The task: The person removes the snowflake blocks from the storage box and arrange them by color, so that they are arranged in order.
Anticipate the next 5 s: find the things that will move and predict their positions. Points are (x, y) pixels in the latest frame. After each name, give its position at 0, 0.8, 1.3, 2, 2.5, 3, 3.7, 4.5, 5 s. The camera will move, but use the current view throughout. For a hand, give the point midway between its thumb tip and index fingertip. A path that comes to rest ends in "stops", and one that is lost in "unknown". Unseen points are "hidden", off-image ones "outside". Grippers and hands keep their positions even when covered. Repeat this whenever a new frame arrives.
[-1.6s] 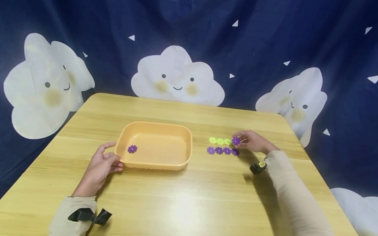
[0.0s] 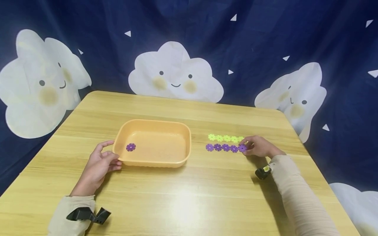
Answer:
right hand: (241, 150) (242, 150) (239, 143) (223, 133) (207, 126) (189, 121) (164, 124) (137, 135) (127, 140)

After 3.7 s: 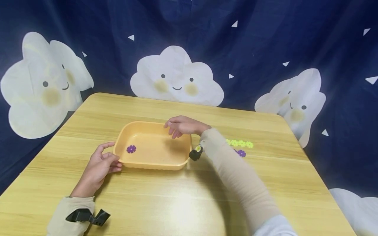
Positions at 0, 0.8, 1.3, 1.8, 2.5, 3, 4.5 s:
purple snowflake block: (131, 149) (131, 149) (131, 149) (135, 149) (151, 146) (152, 146) (155, 141)
right hand: (165, 126) (138, 136) (128, 141) (132, 141) (149, 138) (151, 145) (153, 143)

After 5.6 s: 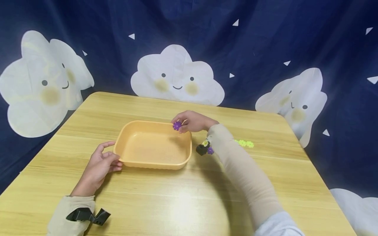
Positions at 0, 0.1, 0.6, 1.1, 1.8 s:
purple snowflake block: (177, 126) (181, 125) (202, 125) (223, 132) (243, 142)
right hand: (175, 129) (178, 127) (200, 128) (221, 133) (241, 144)

